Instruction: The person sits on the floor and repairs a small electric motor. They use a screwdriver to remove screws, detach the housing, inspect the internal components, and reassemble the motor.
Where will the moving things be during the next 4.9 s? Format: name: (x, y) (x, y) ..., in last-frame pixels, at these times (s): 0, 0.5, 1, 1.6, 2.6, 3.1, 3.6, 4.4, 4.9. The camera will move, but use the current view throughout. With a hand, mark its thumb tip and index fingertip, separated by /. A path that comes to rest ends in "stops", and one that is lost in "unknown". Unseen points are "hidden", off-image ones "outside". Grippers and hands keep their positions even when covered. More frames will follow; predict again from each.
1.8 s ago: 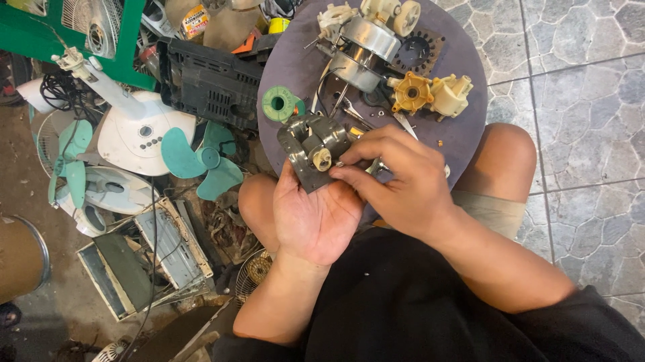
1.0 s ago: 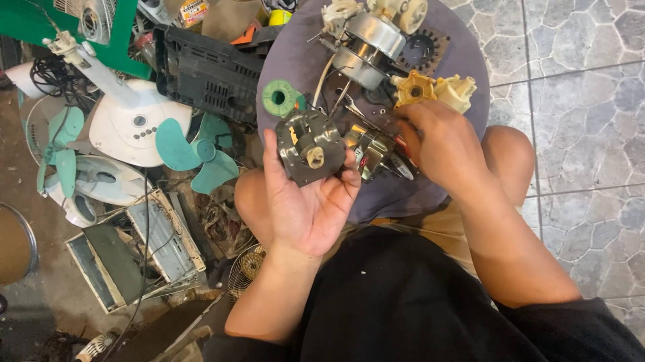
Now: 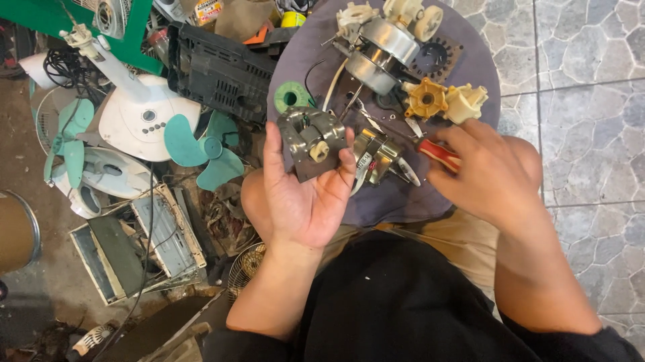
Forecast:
small metal motor with bracket and black wires: (311, 142) (299, 130) (297, 125) (291, 122) (288, 123) (307, 121) (318, 119) (325, 123) (377, 133)
screwdriver with stars-and-stripes handle: (433, 151) (385, 205) (388, 209) (390, 196) (384, 191) (343, 216) (327, 209) (365, 210) (289, 231)
left hand: (272, 127)/(307, 118) (281, 127)/(308, 106) (281, 126)/(307, 106) (281, 126)/(301, 105) (277, 126)/(293, 111) (290, 124)/(311, 104) (302, 122)/(319, 109) (305, 125)/(323, 111) (349, 143)/(362, 108)
right hand: (435, 166)/(436, 140) (426, 198)/(417, 176) (419, 201)/(414, 177) (406, 199)/(396, 194) (374, 194)/(395, 175) (386, 200)/(386, 170) (390, 184)/(396, 161) (410, 185)/(416, 170) (369, 155)/(369, 114)

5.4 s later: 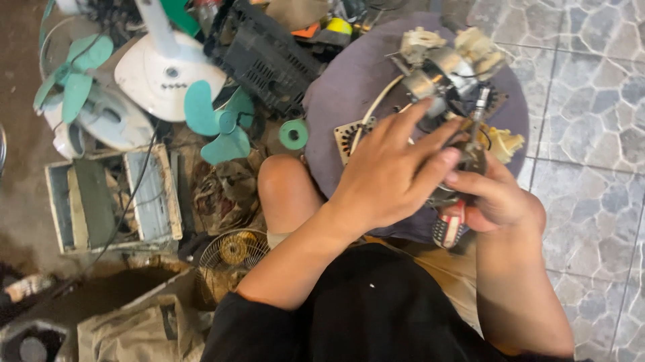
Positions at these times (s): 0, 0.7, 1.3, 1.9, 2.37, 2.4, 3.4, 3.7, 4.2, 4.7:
small metal motor with bracket and black wires: (460, 166) (452, 196) (461, 193) (466, 189) (433, 162) (430, 158) (395, 130) (387, 124) (370, 121) (361, 119)
screwdriver with stars-and-stripes handle: (456, 201) (452, 234) (458, 235) (466, 230) (467, 173) (463, 172) (479, 189) (464, 191) (453, 198) (443, 194)
green plastic spool: (293, 135) (298, 126) (303, 116) (357, 104) (411, 93) stops
left hand: (450, 153)/(461, 117) (350, 147)/(350, 126) (315, 138)/(310, 124) (361, 95)/(358, 82) (430, 178)/(420, 124) (431, 180)/(419, 126) (355, 106)/(423, 118) (353, 97)/(420, 114) (359, 101)/(390, 109) (348, 98)/(377, 93)
right hand: (447, 178)/(442, 151) (473, 200)/(453, 166) (476, 200)/(465, 163) (476, 194)/(462, 163) (418, 174)/(433, 129) (410, 175)/(429, 127) (473, 188)/(492, 144) (475, 167)/(463, 129) (454, 193)/(457, 136) (446, 214)/(440, 176)

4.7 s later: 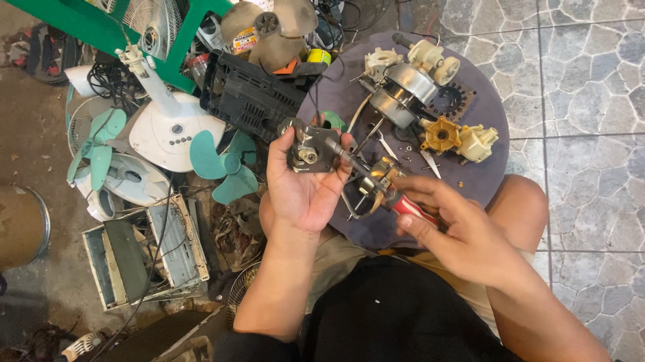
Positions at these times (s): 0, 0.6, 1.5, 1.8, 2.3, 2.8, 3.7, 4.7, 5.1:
small metal motor with bracket and black wires: (310, 147) (312, 142) (313, 139) (315, 142) (319, 147) (325, 148) (327, 151) stops
screwdriver with stars-and-stripes handle: (399, 201) (396, 204) (404, 202) (391, 196) (380, 183) (367, 176) (454, 202) (360, 174) (361, 174)
left hand: (293, 131)/(321, 121) (299, 127)/(323, 119) (316, 134)/(313, 108) (319, 134)/(319, 113) (327, 138)/(316, 117) (332, 136)/(325, 126) (318, 136)/(340, 139) (322, 137)/(333, 132) (322, 137)/(339, 137)
right hand: (403, 221)/(395, 184) (403, 218)/(391, 190) (388, 220)/(402, 183) (388, 210)/(398, 196) (385, 190)/(387, 180) (367, 182)/(368, 178) (363, 182)/(357, 171) (366, 177)/(361, 168) (368, 178)/(361, 169)

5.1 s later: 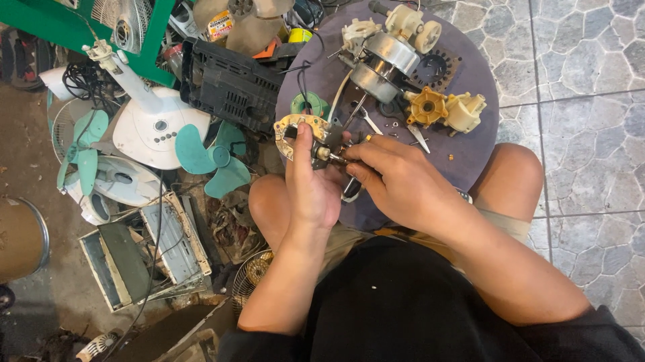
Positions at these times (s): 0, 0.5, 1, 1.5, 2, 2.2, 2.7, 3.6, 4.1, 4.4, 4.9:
small metal motor with bracket and black wires: (310, 141) (309, 140) (307, 137) (302, 141) (314, 147) (316, 147) (321, 145) (327, 150) stops
screwdriver with stars-and-stripes handle: (345, 161) (342, 159) (450, 183) hidden hidden hidden (420, 149) stops
left hand: (302, 125)/(321, 123) (310, 124)/(296, 111) (312, 123)/(296, 109) (293, 128)/(303, 113) (292, 129)/(322, 115) (293, 129)/(326, 119) (304, 130)/(343, 126) (330, 139)/(329, 124) (329, 132)/(327, 114) (324, 134)/(334, 119) (301, 132)/(340, 117)
right hand: (353, 164)/(346, 155) (356, 167)/(347, 169) (349, 165)/(353, 156) (390, 132)/(390, 121) (369, 119)/(360, 91) (366, 120)/(361, 100) (342, 163)/(336, 156) (356, 163)/(360, 165) (365, 167)/(367, 167) (358, 169)/(362, 165) (386, 157)/(393, 141)

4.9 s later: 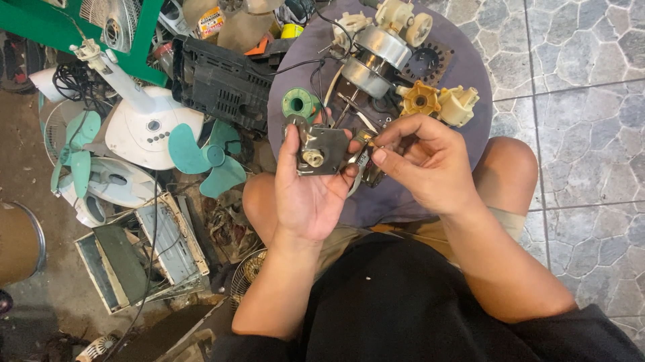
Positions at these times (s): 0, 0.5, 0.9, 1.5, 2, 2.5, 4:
small metal motor with bracket and black wires: (319, 148) (318, 152) (322, 163) (320, 155) (337, 154) (347, 159) (348, 162)
left hand: (289, 129)/(328, 113) (287, 135)/(330, 114) (318, 166)/(314, 118) (322, 148)/(318, 112) (358, 169)/(321, 120) (378, 189)/(329, 116) (356, 168)/(327, 144)
right hand: (375, 152)/(381, 136) (370, 154)/(376, 143) (370, 155)/(364, 149) (365, 148)/(348, 163) (377, 143)/(362, 158) (362, 150)/(359, 154) (373, 141)/(372, 129)

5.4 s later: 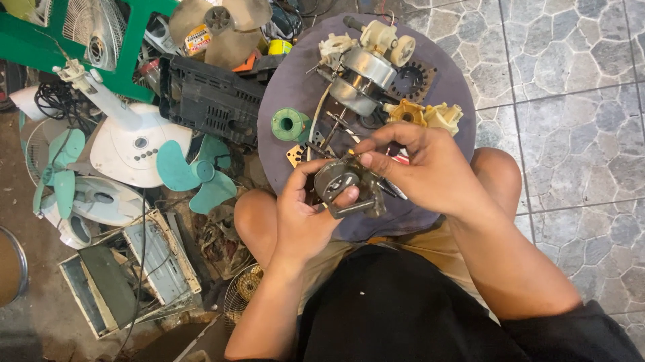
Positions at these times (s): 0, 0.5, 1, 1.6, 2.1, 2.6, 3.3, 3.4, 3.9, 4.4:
left hand: (360, 192)/(335, 163) (363, 189)/(337, 161) (357, 187)/(336, 162) (357, 187)/(343, 167) (346, 182)/(347, 179) (341, 178)/(346, 176) (359, 186)/(333, 167) (358, 187)/(330, 168) (359, 183)/(334, 166) (356, 184)/(333, 164)
right hand: (361, 155)/(363, 146) (358, 160)/(359, 155) (356, 167)/(361, 159) (359, 173)/(365, 164) (362, 173)/(357, 168) (363, 167)/(358, 165) (348, 166)/(350, 167) (353, 165)/(353, 165) (356, 163)/(354, 165) (356, 158)/(353, 160)

